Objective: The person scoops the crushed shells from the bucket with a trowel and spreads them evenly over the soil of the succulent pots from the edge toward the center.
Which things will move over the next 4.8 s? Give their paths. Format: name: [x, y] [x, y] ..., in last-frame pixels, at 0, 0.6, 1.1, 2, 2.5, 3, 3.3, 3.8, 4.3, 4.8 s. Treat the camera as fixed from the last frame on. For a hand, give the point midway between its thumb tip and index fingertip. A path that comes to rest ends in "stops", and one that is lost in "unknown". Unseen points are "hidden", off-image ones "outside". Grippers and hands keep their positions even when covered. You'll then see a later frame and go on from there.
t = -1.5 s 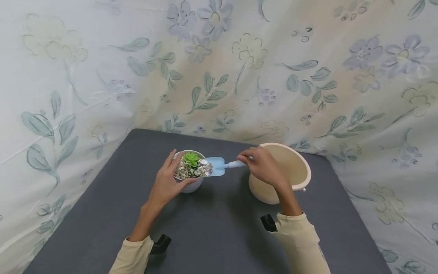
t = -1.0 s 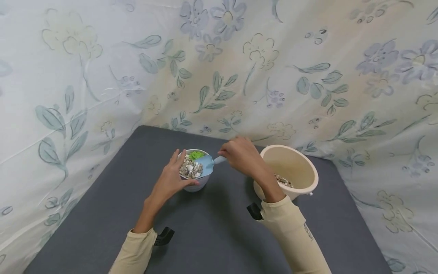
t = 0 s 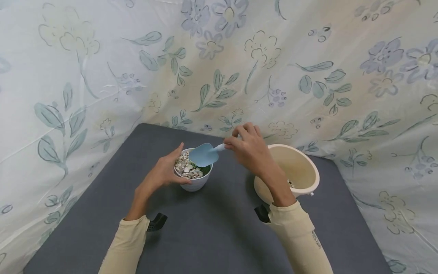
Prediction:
light blue trowel: [211, 152] [279, 154] [302, 167] [287, 175] [280, 174] [289, 168] [299, 169] [292, 169] [274, 170] [252, 167]
left hand: [187, 162] [188, 163] [206, 164] [276, 177] [275, 177] [275, 174] [274, 174] [259, 166] [245, 167] [226, 163]
right hand: [228, 145] [306, 153] [322, 165] [300, 176] [290, 176] [308, 174] [318, 175] [314, 174] [296, 173] [274, 168]

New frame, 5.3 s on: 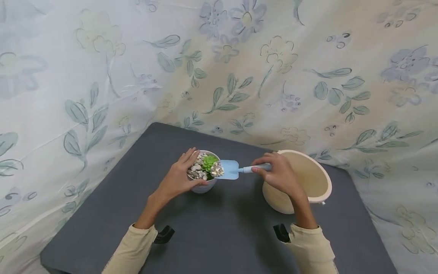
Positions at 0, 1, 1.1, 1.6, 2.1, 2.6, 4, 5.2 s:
light blue trowel: [235, 170] [217, 160] [221, 159] [278, 158] [314, 184] [301, 182] [295, 182] [311, 171]
left hand: [203, 168] [199, 168] [199, 167] [195, 164] [259, 170] [285, 181] [285, 181] [275, 173]
right hand: [254, 169] [232, 156] [238, 156] [302, 163] [330, 182] [313, 181] [312, 180] [339, 176]

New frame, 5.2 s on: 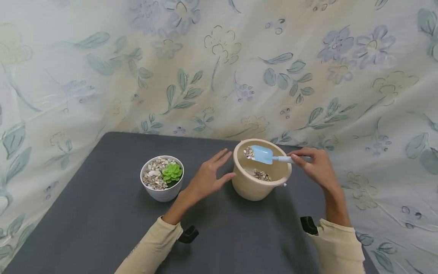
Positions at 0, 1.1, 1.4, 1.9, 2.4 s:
light blue trowel: [268, 156] [190, 178] [177, 175] [186, 170] [269, 157]
left hand: [234, 165] [162, 177] [160, 174] [160, 173] [164, 168]
right hand: [292, 157] [208, 169] [191, 166] [204, 158] [289, 152]

